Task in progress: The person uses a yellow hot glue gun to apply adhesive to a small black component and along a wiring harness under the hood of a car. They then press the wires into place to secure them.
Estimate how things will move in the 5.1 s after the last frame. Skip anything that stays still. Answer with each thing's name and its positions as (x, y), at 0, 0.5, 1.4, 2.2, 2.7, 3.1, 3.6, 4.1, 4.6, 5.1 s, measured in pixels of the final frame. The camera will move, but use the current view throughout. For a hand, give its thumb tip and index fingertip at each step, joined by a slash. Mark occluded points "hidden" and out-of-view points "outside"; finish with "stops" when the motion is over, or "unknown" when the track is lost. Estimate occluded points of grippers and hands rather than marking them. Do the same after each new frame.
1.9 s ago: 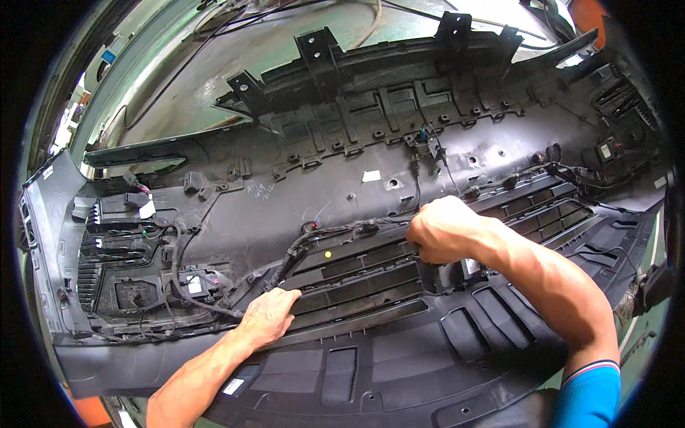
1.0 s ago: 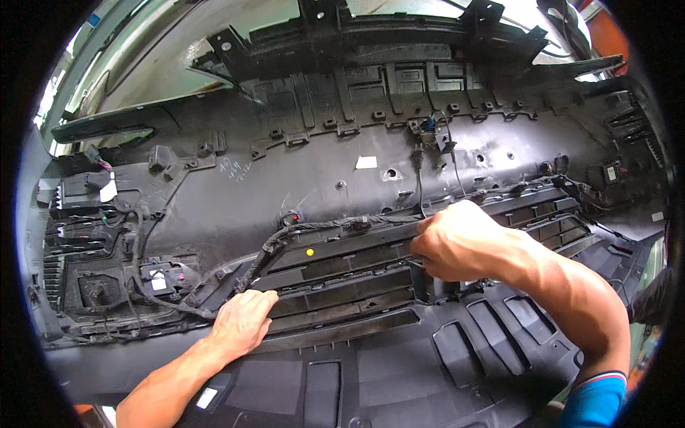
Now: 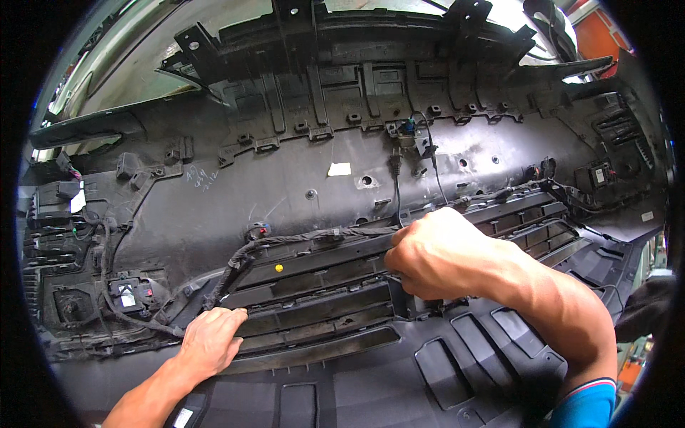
small metal screwdriver: (394, 277) (389, 276) (380, 271) (382, 269) (386, 273) (389, 276) (389, 274) hidden hidden hidden
right hand: (416, 272)/(419, 264) (409, 274)/(411, 268) (400, 269)/(402, 261) (402, 269)/(401, 258) unknown

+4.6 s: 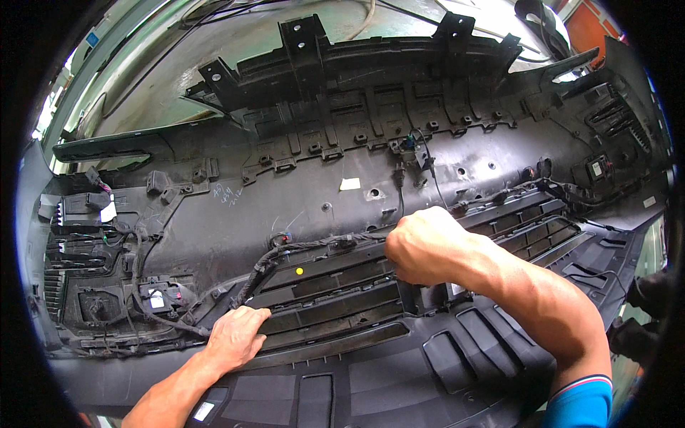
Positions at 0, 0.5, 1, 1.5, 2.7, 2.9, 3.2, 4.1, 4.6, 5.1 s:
left hand: (262, 340)/(268, 315) (263, 338)/(269, 315) (265, 336)/(269, 311) (265, 333)/(268, 308) (270, 328)/(274, 301) stops

